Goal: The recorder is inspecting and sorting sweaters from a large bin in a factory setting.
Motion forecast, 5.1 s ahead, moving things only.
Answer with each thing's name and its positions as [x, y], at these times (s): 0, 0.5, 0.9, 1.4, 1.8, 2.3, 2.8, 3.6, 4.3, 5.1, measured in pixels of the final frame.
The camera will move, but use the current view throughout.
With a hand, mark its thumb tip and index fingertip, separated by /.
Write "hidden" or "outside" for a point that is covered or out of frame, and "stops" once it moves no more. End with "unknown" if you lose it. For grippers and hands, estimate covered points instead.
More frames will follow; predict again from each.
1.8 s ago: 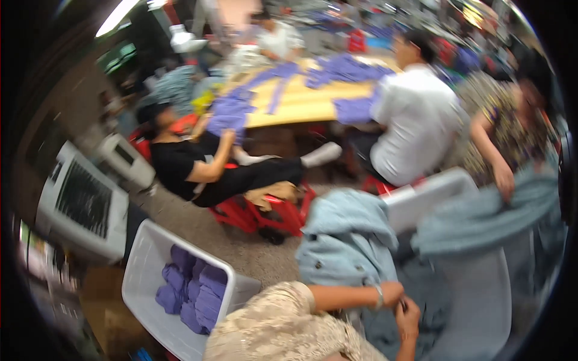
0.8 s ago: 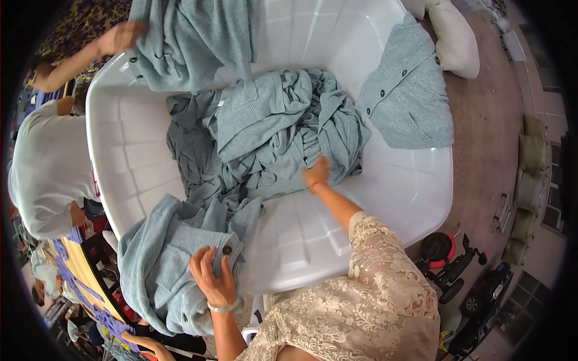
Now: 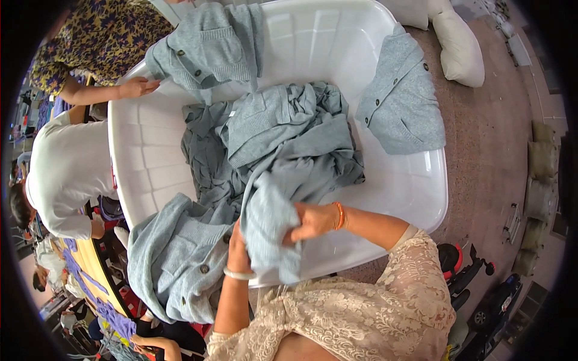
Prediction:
light blue buttoned cardigan: [275, 208] [271, 230] [232, 221] [236, 309] [234, 224] outside [164, 306] [174, 287] [162, 312] [175, 285]
left hand: [239, 228]/[248, 212] [259, 276]/[261, 266] [174, 298]/[168, 279] [274, 260]/[199, 238] [147, 324]/[136, 305] outside [210, 332]/[190, 331] [171, 304]/[167, 303] [174, 314]/[161, 313] [167, 313]/[165, 314]
right hand: [289, 240]/[278, 237] [321, 181]/[315, 164] [313, 138]/[310, 132] [180, 343]/[123, 360] [303, 133]/[300, 119] [56, 304]/[47, 289] [192, 316]/[179, 315] [145, 230]/[141, 229] [169, 313]/[150, 307] [162, 236]/[159, 229]

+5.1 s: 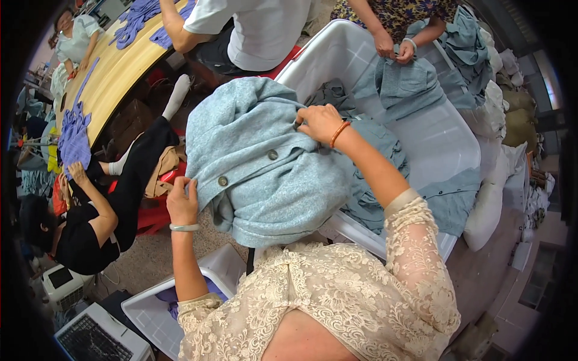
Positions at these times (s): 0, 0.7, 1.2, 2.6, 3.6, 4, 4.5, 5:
light blue buttoned cardigan: [266, 167] [270, 165] [290, 163] [282, 153] [272, 141] [274, 147] [278, 149] [279, 148]
red thread snips: [304, 54] [304, 54] [304, 54] [304, 54] [299, 46] [342, 166] [345, 162] [326, 154]
left hand: [192, 181]/[188, 181] [255, 242]/[255, 224] [259, 232]/[254, 220] [285, 176]/[285, 155] [304, 159]/[308, 141] [304, 161]/[309, 150] [303, 153]/[306, 147] [305, 155]/[306, 148]
right hand: [300, 126]/[302, 120] [303, 251]/[302, 220] [313, 238]/[313, 228] [338, 149]/[336, 136] [303, 49]/[296, 48] [349, 164]/[343, 163] [341, 171]/[340, 155] [327, 163]/[324, 148]

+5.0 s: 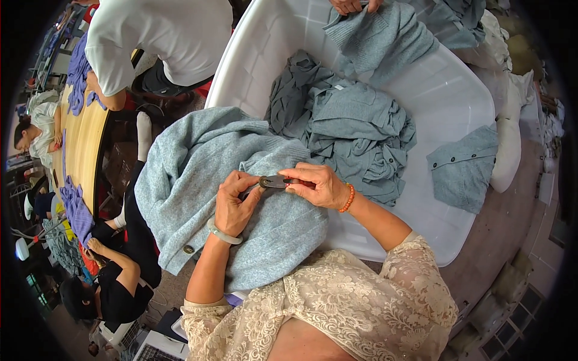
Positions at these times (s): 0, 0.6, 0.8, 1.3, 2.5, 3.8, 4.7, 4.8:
light blue buttoned cardigan: [230, 194] [225, 193] [225, 189] [218, 183] [232, 187] [227, 200] [224, 207] [222, 215]
red thread snips: [285, 182] [278, 182] [281, 129] [228, 49] [230, 41] stops
left hand: [262, 189]/[262, 180] [256, 189]/[256, 180] [268, 198]/[264, 184] [267, 214]/[258, 188] [250, 210]/[242, 192] [233, 235]/[215, 222] [218, 249]/[216, 250] [218, 253]/[218, 250]
right hand: [291, 189]/[282, 173] [288, 186]/[279, 175] [287, 136]/[280, 121] [229, 52]/[226, 58] outside [274, 226]/[268, 198] [289, 222]/[290, 192] [307, 216]/[302, 185]

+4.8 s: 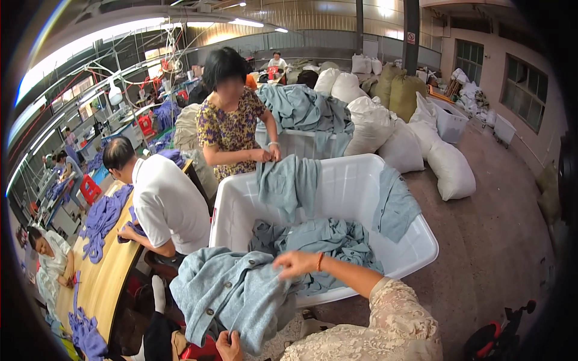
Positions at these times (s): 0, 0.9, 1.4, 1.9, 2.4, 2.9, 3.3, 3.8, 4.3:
light blue buttoned cardigan: [230, 296] [237, 288] [238, 288] [238, 287] [231, 289] [230, 304] [229, 289] [238, 288] [241, 288]
left hand: [234, 333]/[234, 335] [231, 323]/[233, 326] [229, 330]/[232, 334] [233, 334]/[235, 339] [231, 332]/[232, 335] [237, 341]/[241, 344] [216, 354]/[221, 356] [271, 328]/[264, 325] [234, 334]/[234, 336]
right hand: [283, 279]/[273, 266] [354, 125]/[342, 122] [335, 130]/[332, 132] [317, 201]/[315, 205] [321, 212]/[318, 214] [260, 311]/[252, 309] [277, 300]/[273, 300] [278, 311]/[272, 309] [298, 235]/[293, 233]

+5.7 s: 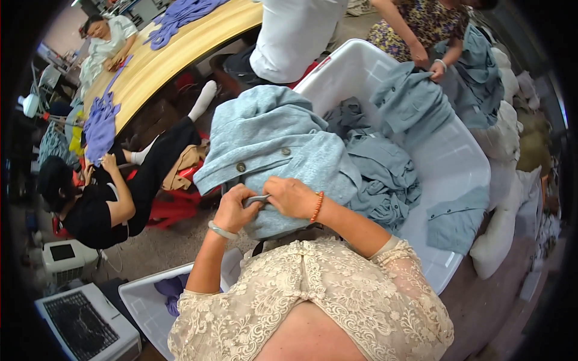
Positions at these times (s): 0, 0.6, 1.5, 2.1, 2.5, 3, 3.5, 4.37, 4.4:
light blue buttoned cardigan: [275, 158] [288, 149] [289, 152] [286, 153] [284, 155] [285, 153] [280, 160] [281, 156] [285, 156]
left hand: [258, 205]/[255, 199] [255, 176]/[253, 178] [247, 181]/[248, 175] [247, 187]/[244, 181] [244, 188]/[245, 185] [243, 186]/[244, 184] [237, 192]/[233, 195] [274, 158]/[273, 156] [275, 158]/[274, 156]
right hand: [270, 200]/[269, 195] [266, 191]/[263, 187] [257, 184]/[255, 173] [258, 186]/[254, 172] [262, 191]/[258, 183] [262, 187]/[259, 181] [250, 198]/[258, 192] [299, 169]/[298, 168] [298, 168]/[298, 167]

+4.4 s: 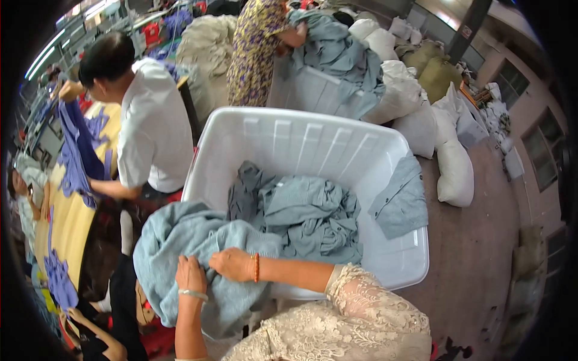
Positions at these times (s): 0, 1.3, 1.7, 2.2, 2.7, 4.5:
left hand: [198, 266]/[196, 265] [210, 285]/[211, 280] [212, 289]/[215, 284] [211, 302]/[210, 294] [212, 251]/[214, 251] [227, 280]/[227, 274]
right hand: [219, 267]/[218, 266] [227, 277]/[216, 273] [231, 283]/[226, 283] [264, 279]/[265, 274] [255, 275]/[251, 270] [244, 268]/[236, 265]

